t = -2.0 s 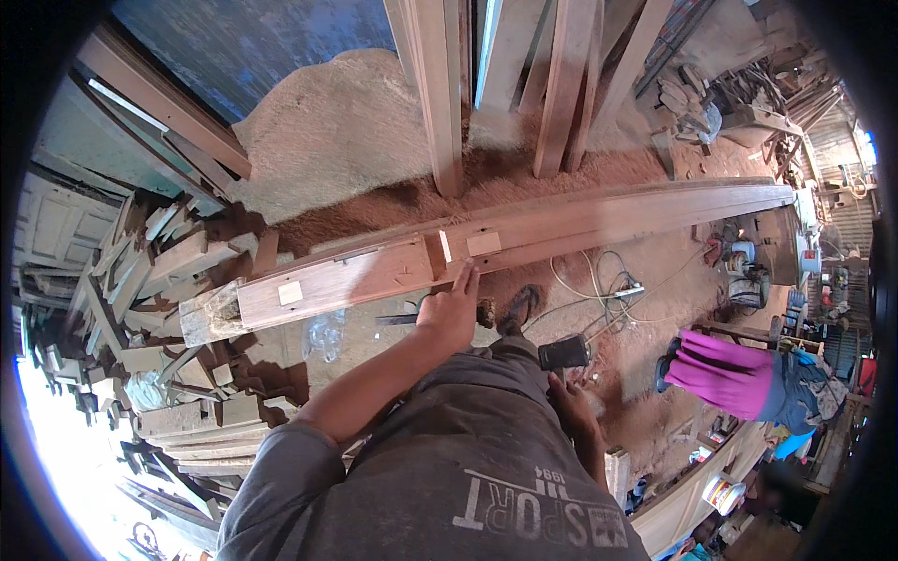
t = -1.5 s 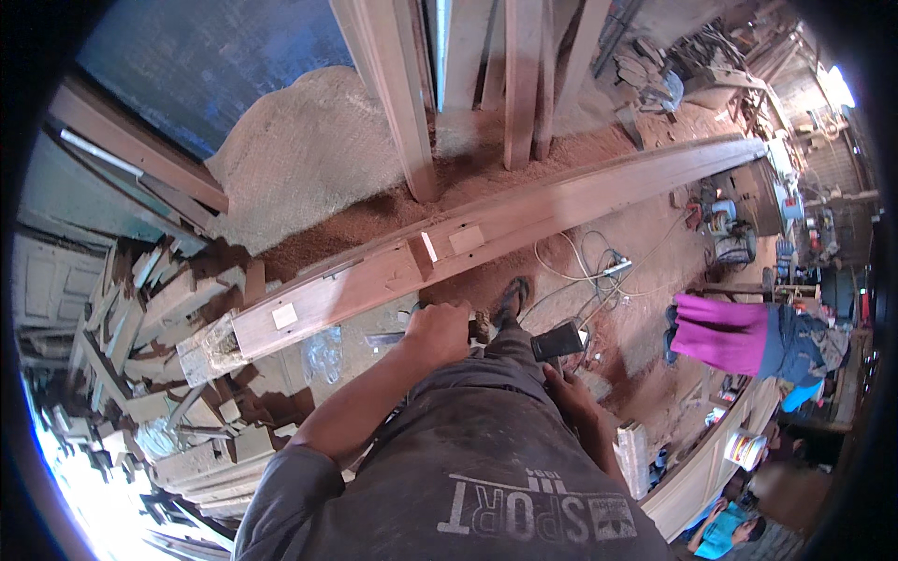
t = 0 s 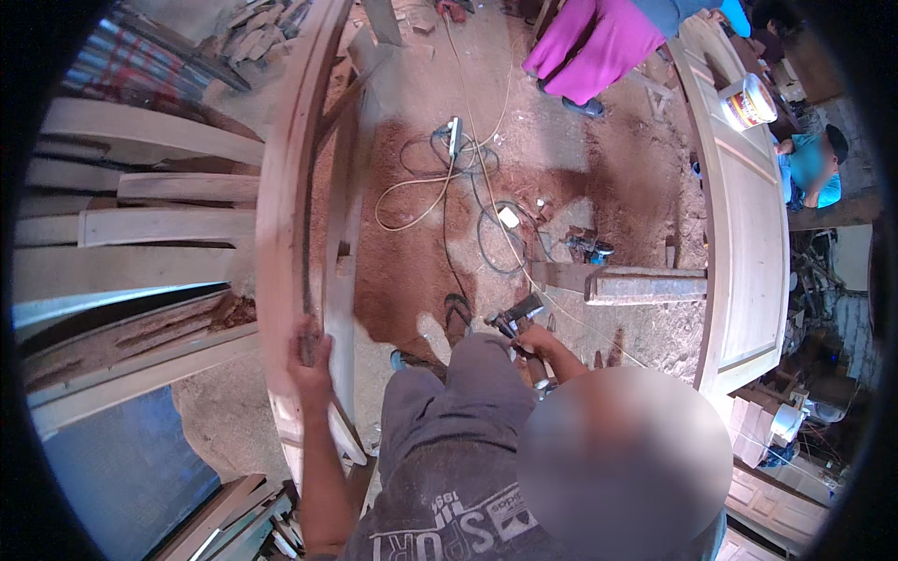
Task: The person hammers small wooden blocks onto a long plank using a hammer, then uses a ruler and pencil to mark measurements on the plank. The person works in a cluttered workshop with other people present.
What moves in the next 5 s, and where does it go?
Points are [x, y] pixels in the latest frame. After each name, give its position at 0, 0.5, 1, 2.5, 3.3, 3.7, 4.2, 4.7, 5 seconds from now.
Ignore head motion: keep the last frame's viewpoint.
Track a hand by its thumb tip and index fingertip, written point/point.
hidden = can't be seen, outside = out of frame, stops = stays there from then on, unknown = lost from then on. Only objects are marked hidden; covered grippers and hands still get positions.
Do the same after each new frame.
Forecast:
left hand: [326, 337]/[301, 315] [276, 295]/[238, 273] [279, 296]/[237, 271] [305, 264]/[267, 243] [320, 268]/[283, 241] [316, 271]/[274, 244] stops

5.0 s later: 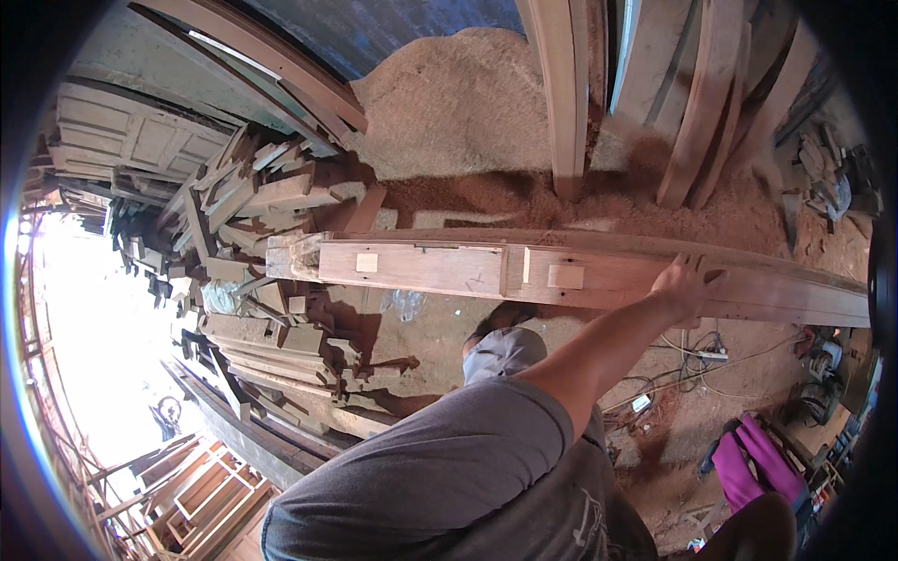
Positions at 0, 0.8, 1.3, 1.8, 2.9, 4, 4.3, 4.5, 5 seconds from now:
left hand: [695, 321]/[724, 270] [696, 318]/[724, 270] [708, 313]/[725, 267] [426, 265]/[413, 255] [415, 282]/[391, 291] [419, 243]/[404, 253] [526, 257]/[511, 247] [621, 334]/[630, 321] [543, 372]/[555, 367]
right hand: [651, 449]/[661, 423] [654, 438]/[661, 416] [661, 425]/[663, 404] [642, 240]/[648, 251] [658, 266]/[666, 267] [658, 262]/[655, 284] [573, 389]/[565, 394] [520, 454]/[511, 450] [426, 429]/[415, 411]

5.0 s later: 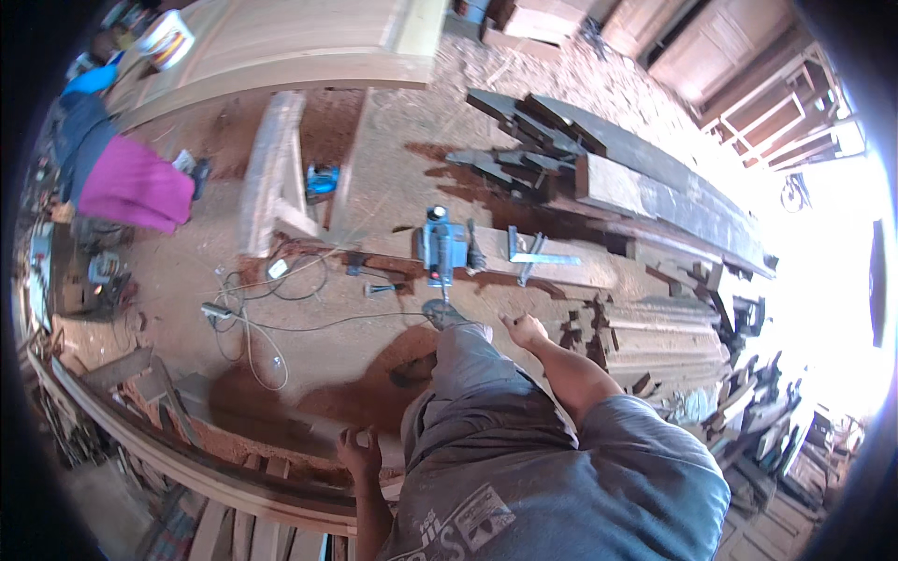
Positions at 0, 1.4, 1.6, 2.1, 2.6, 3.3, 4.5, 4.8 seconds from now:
metal try square with black handle: [542, 258] [551, 307] [476, 337] [390, 373] [408, 311] [342, 408] [372, 350] [355, 365]
left hand: [370, 430]/[360, 429] [442, 393]/[430, 388] [470, 371]/[456, 338] [379, 385]/[366, 394] [383, 326]/[372, 344] [341, 430]/[337, 445] [375, 400]/[380, 422] [365, 391]/[359, 410]
right hand: [503, 317]/[514, 329] [513, 326]/[524, 324] [481, 359]/[483, 347] [514, 374]/[505, 372] [486, 378]/[466, 380] [478, 309]/[484, 311] [490, 281]/[491, 268] [496, 257]/[501, 254]

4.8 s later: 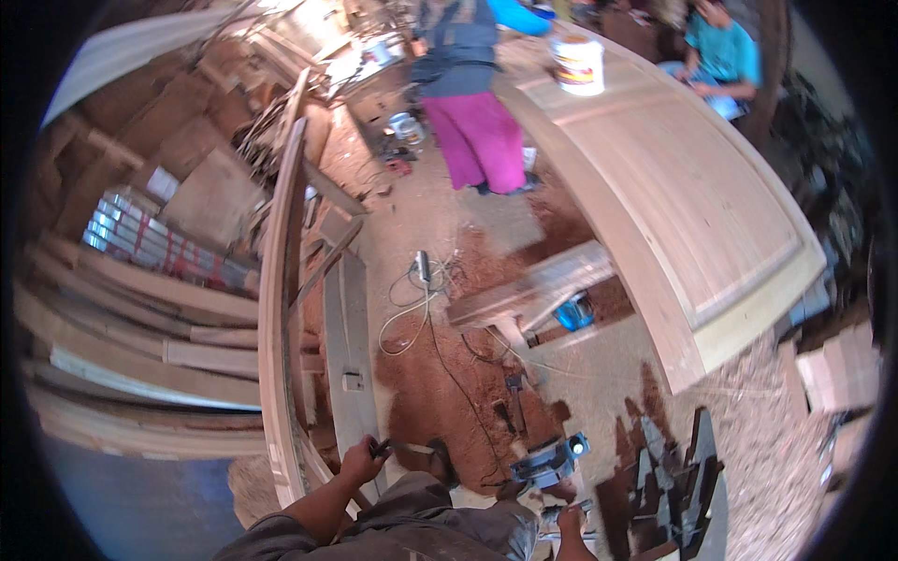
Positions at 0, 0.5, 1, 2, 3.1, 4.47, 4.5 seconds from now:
metal try square with black handle: [400, 446] [361, 422] [331, 405] [305, 226] [334, 135] [362, 134] [362, 134]
cross-shaped wooden jig: hidden hidden hidden hidden [324, 68] [339, 80] [339, 82]
left hand: [390, 449]/[375, 445] [341, 432]/[335, 420] [320, 419]/[321, 410] [300, 232]/[299, 231] [330, 136]/[330, 140] [350, 134]/[346, 141] [350, 134]/[346, 141]
right hand: [563, 505]/[570, 506] [555, 472]/[561, 476] [497, 391]/[506, 403] [407, 261]/[421, 267] [402, 146]/[408, 151] [347, 91]/[346, 96] [346, 91]/[345, 96]

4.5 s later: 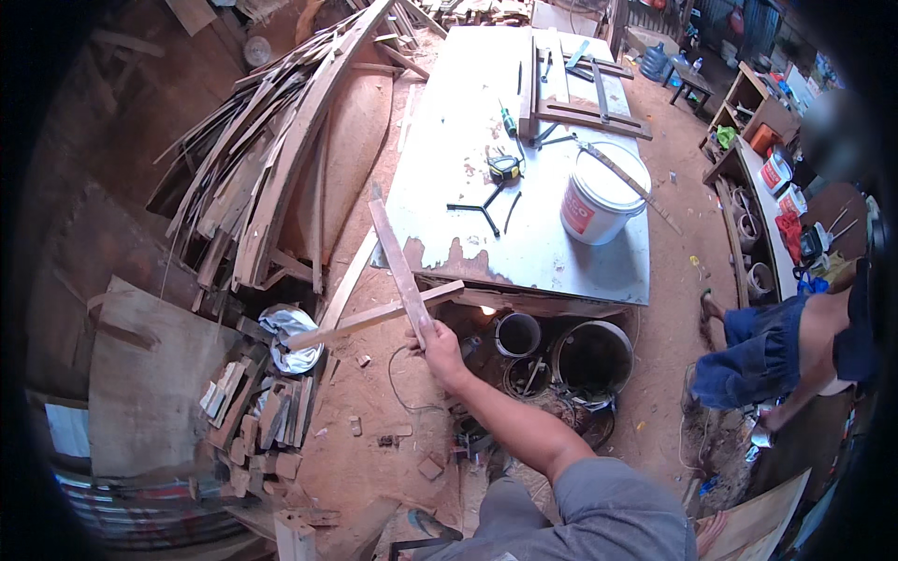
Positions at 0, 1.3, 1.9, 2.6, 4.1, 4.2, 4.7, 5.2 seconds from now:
metal try square with black handle: [425, 541] outside outside outside outside hidden hidden outside
cross-shaped wooden jig: [407, 292] [473, 206] [473, 206] hidden hidden hidden hidden hidden
light-colored pencil: hidden hidden [358, 398] outside outside outside outside outside
left hand: [403, 557]/[391, 545] outside outside outside outside unknown
right hand: [422, 310]/[412, 318] [553, 165]/[553, 168] [338, 402]/[337, 396] outside outside outside outside outside

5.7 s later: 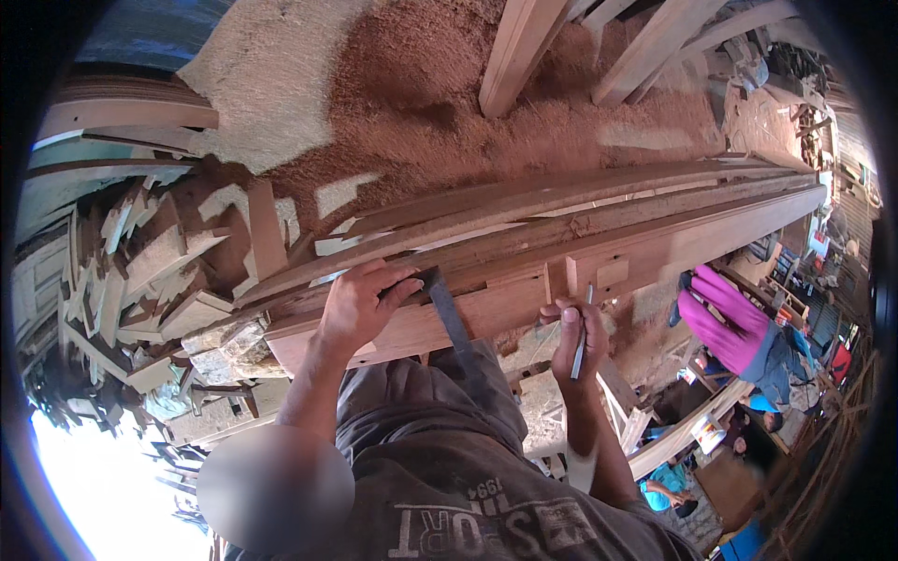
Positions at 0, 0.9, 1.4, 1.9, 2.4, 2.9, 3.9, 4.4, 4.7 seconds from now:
metal try square with black handle: [452, 323] [414, 313] [471, 326] [473, 327] [485, 322] [396, 241] [463, 238] [460, 240] [454, 236]
light-colored pencil: [581, 337] [559, 321] [573, 329] [570, 332] [571, 335] [652, 358] [600, 340] [559, 320] [538, 322]
left hand: [416, 287]/[411, 269] [364, 269]/[360, 257] [435, 280]/[431, 265] [439, 284]/[439, 267] [456, 282]/[452, 264] [320, 284]/[323, 258] [457, 357]/[489, 332] [458, 362]/[483, 336] [456, 360]/[480, 338]
right hand: [568, 311]/[561, 301] [541, 293]/[534, 281] [563, 299]/[552, 285] [560, 301]/[549, 287] [559, 306]/[551, 293] [640, 328]/[633, 311] [605, 317]/[580, 283] [532, 294]/[528, 283] [511, 302]/[514, 289]

